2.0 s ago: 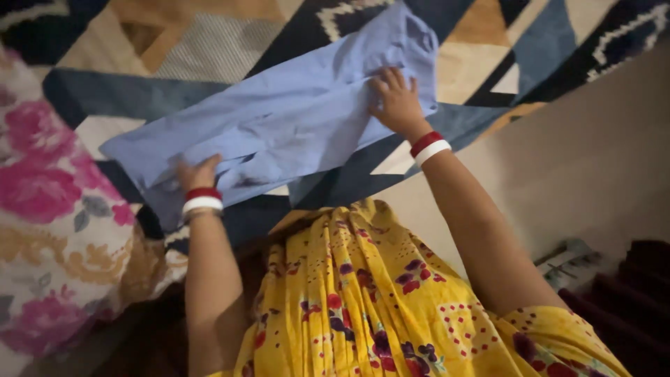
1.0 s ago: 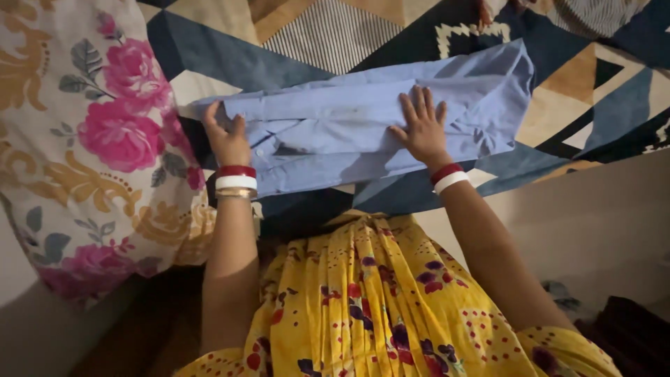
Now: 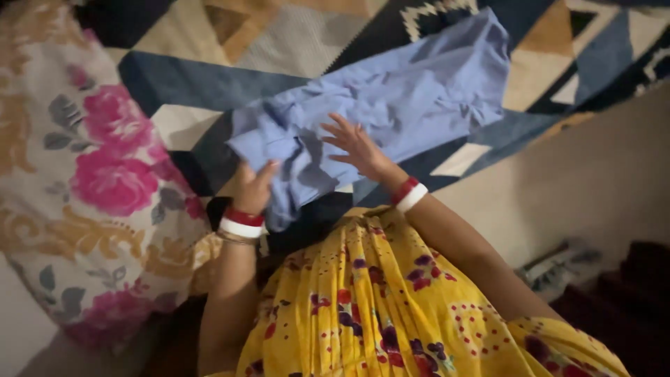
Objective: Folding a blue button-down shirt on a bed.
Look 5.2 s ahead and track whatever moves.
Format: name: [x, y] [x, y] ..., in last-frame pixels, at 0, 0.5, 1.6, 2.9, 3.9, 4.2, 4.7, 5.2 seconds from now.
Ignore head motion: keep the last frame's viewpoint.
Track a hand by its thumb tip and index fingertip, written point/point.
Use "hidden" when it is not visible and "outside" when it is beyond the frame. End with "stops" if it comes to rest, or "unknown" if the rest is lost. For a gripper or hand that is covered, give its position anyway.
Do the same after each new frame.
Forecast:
light blue button-down shirt: [372, 113] [407, 102] [398, 97] [409, 107] [426, 94] [418, 93] [430, 77] [425, 91]
left hand: [275, 162]/[271, 147] [383, 184]/[380, 151] [328, 162]/[321, 148] [340, 151]/[327, 141] [426, 193]/[422, 170] [413, 187]/[409, 168] [384, 190]/[378, 174] [368, 189]/[364, 177]
right hand: [357, 128]/[331, 114] [405, 105]/[386, 108] [403, 131]/[407, 126] [368, 171]/[369, 126] [487, 84]/[488, 72] [490, 78]/[496, 72] [470, 82]/[478, 52] [416, 180]/[411, 164]

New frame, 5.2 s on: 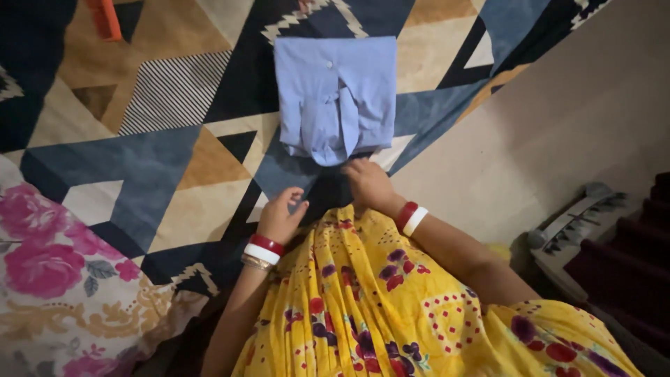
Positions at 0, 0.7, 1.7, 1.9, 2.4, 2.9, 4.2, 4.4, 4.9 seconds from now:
light blue button-down shirt: [335, 96] [327, 114] [328, 119] [330, 119] [331, 119] [327, 119] [320, 117] [321, 117] [322, 123]
left hand: [307, 205]/[300, 194] [313, 153]/[303, 121] [309, 139]/[301, 128] [309, 139]/[301, 129] [316, 140]/[312, 132] [312, 141]/[316, 120] [308, 166]/[308, 136] [318, 176]/[309, 141] [311, 168]/[308, 163]
right hand: [353, 183]/[343, 169] [363, 149]/[368, 131] [336, 136]/[335, 111] [336, 128]/[340, 113] [334, 173]/[323, 139] [332, 157]/[321, 138] [334, 153]/[329, 137] [337, 157]/[323, 134] [312, 165]/[307, 126]

